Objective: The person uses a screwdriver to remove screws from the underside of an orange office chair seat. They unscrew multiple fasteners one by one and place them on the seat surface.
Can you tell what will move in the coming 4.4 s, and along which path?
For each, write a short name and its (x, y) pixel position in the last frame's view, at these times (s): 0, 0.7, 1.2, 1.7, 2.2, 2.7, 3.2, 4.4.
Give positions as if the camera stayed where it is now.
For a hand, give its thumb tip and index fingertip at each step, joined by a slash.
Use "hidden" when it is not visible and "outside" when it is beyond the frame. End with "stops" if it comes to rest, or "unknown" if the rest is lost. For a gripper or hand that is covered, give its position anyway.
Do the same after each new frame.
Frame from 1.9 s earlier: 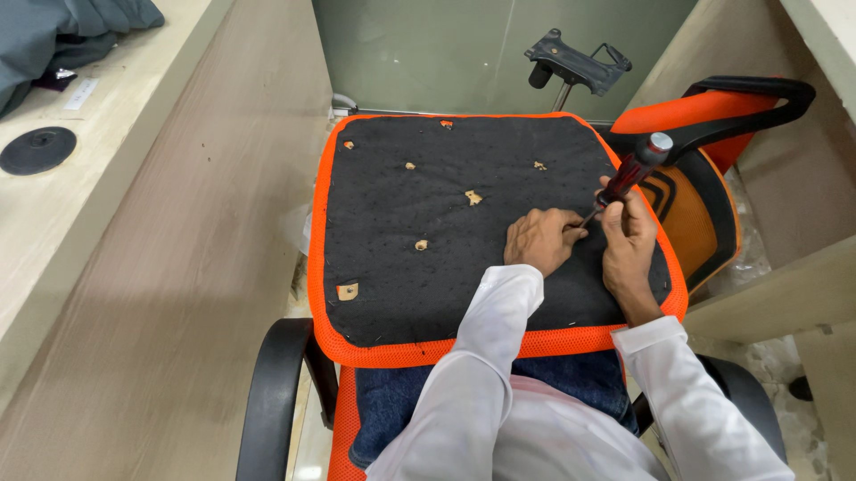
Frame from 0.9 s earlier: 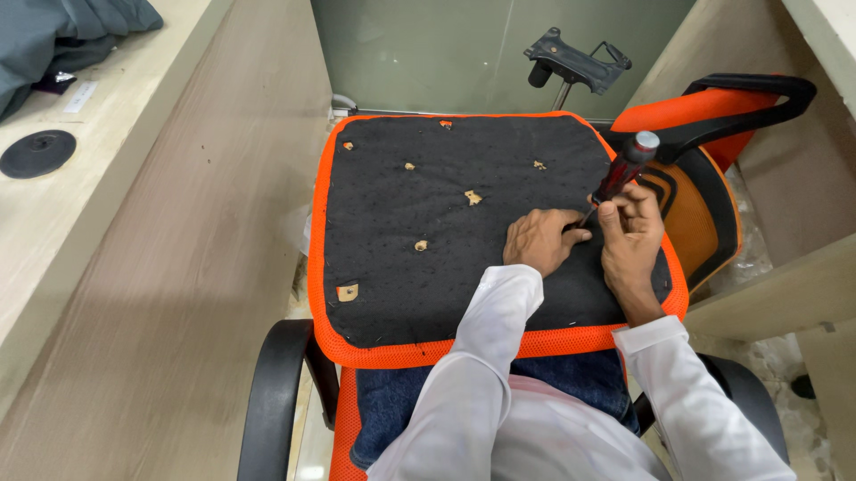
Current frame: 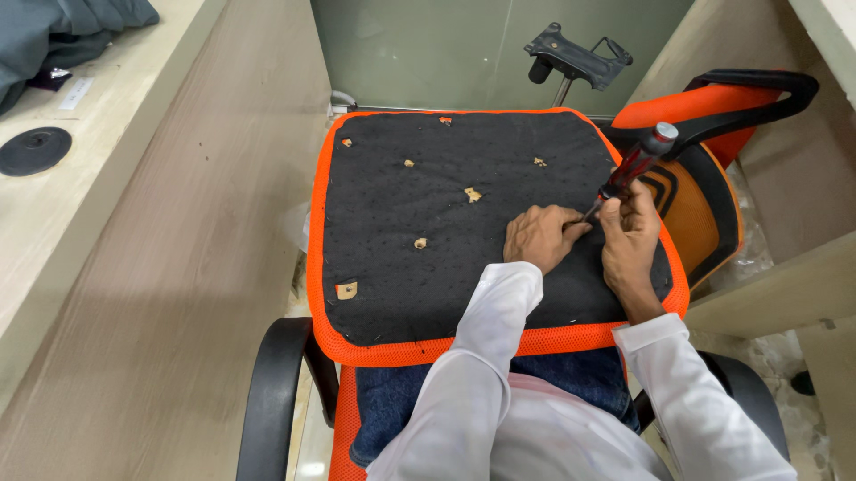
red and black screwdriver: (630, 170) (629, 177) (609, 170) (619, 166) (625, 168) (631, 172) (629, 175) (616, 172)
right hand: (609, 197)/(614, 177) (590, 203)/(601, 183) (596, 202)/(597, 183) (607, 196)/(596, 177) (615, 195)/(598, 177) (609, 197)/(605, 178) (596, 200)/(603, 182) (588, 205)/(599, 185)

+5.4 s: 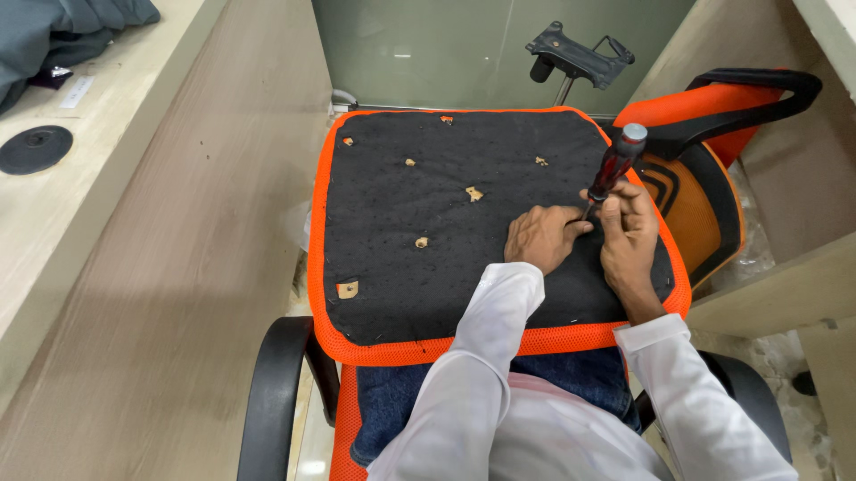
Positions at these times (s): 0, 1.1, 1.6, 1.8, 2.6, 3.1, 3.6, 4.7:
red and black screwdriver: (610, 171) (623, 170) (628, 177) (629, 171) (626, 167) (619, 164) (620, 166) (625, 170)

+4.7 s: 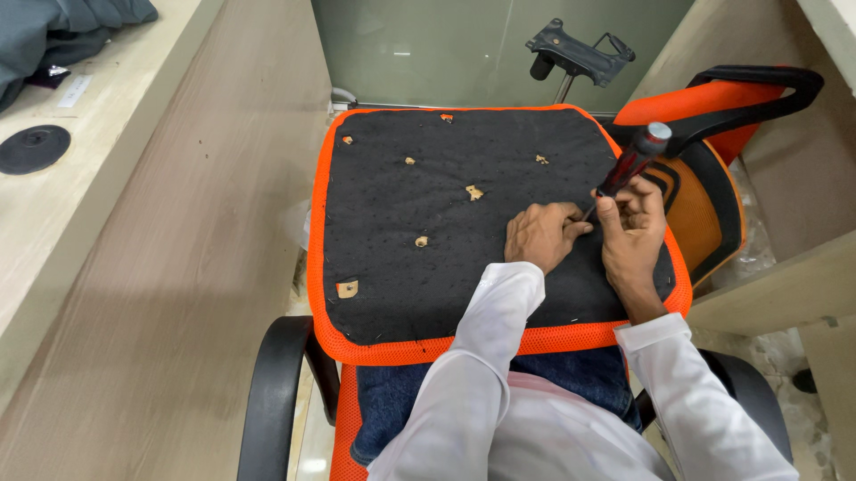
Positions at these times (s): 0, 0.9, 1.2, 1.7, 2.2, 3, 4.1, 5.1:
red and black screwdriver: (626, 168) (626, 170) (630, 174) (625, 170) (618, 169) (632, 172) (628, 180) (639, 186)
right hand: (604, 198)/(619, 179) (616, 194)/(599, 181) (594, 202)/(598, 183) (597, 201)/(606, 184) (612, 194)/(601, 177) (606, 196)/(608, 180) (603, 203)/(611, 190) (595, 201)/(628, 191)

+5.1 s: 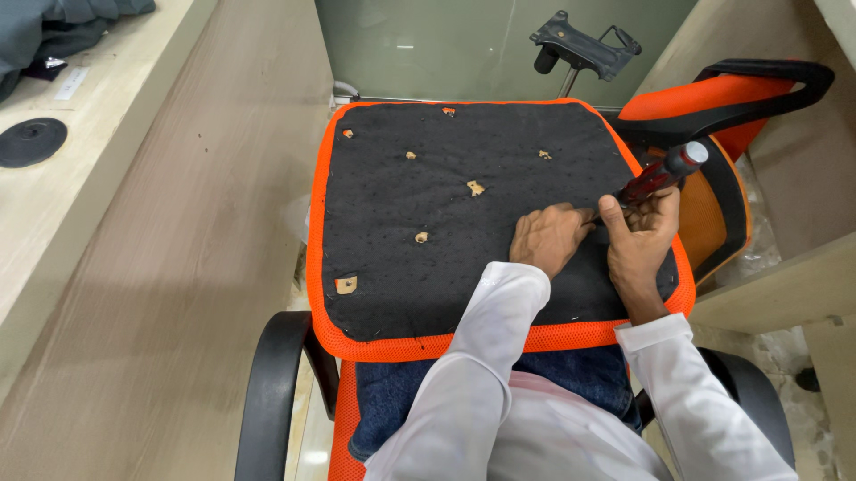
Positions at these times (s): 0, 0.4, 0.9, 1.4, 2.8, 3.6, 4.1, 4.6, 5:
red and black screwdriver: (649, 182) (659, 182) (644, 175) (663, 194) (654, 176) (650, 167) (649, 167) (645, 166) (660, 183)
right hand: (603, 196)/(637, 186) (611, 195)/(628, 184) (615, 194)/(632, 184) (604, 194)/(628, 172) (609, 194)/(624, 178) (623, 195)/(642, 175) (624, 191)/(633, 178) (627, 190)/(620, 173) (606, 195)/(645, 176)

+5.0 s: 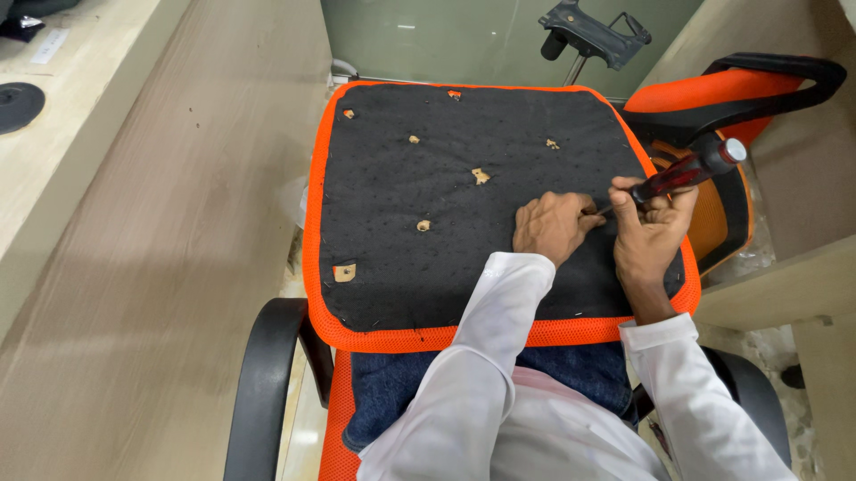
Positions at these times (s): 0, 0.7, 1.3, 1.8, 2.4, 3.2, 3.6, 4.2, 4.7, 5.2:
red and black screwdriver: (671, 179) (639, 156) (658, 163) (660, 162) (653, 162) (657, 165) (649, 167) (660, 165) (651, 161) (652, 166)
right hand: (615, 189)/(656, 171) (611, 188)/(635, 180) (635, 185)/(637, 170) (631, 187)/(657, 168) (629, 186)/(641, 173) (622, 187)/(631, 171) (621, 188)/(630, 180) (638, 187)/(629, 168) (628, 187)/(641, 170) (628, 189)/(629, 173)

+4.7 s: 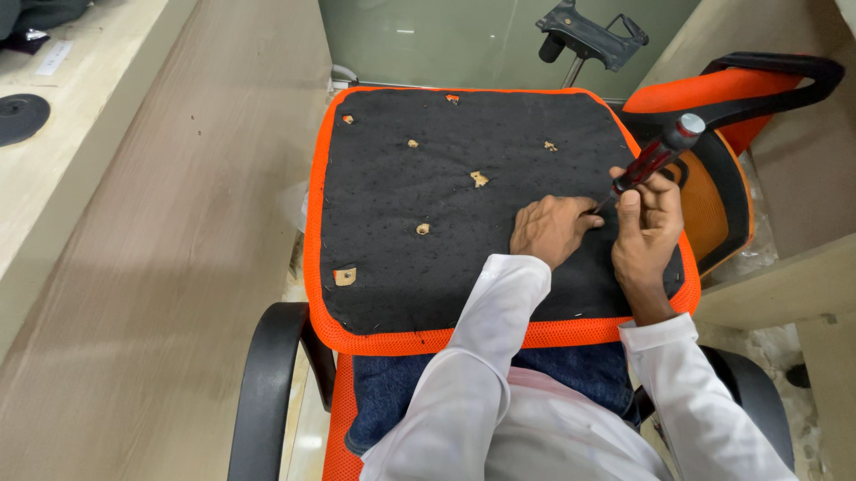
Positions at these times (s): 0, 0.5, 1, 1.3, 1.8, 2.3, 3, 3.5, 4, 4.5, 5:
red and black screwdriver: (647, 163) (648, 168) (654, 172) (650, 166) (650, 166) (651, 166) (654, 166) (647, 168) (653, 167) (649, 169) (664, 176)

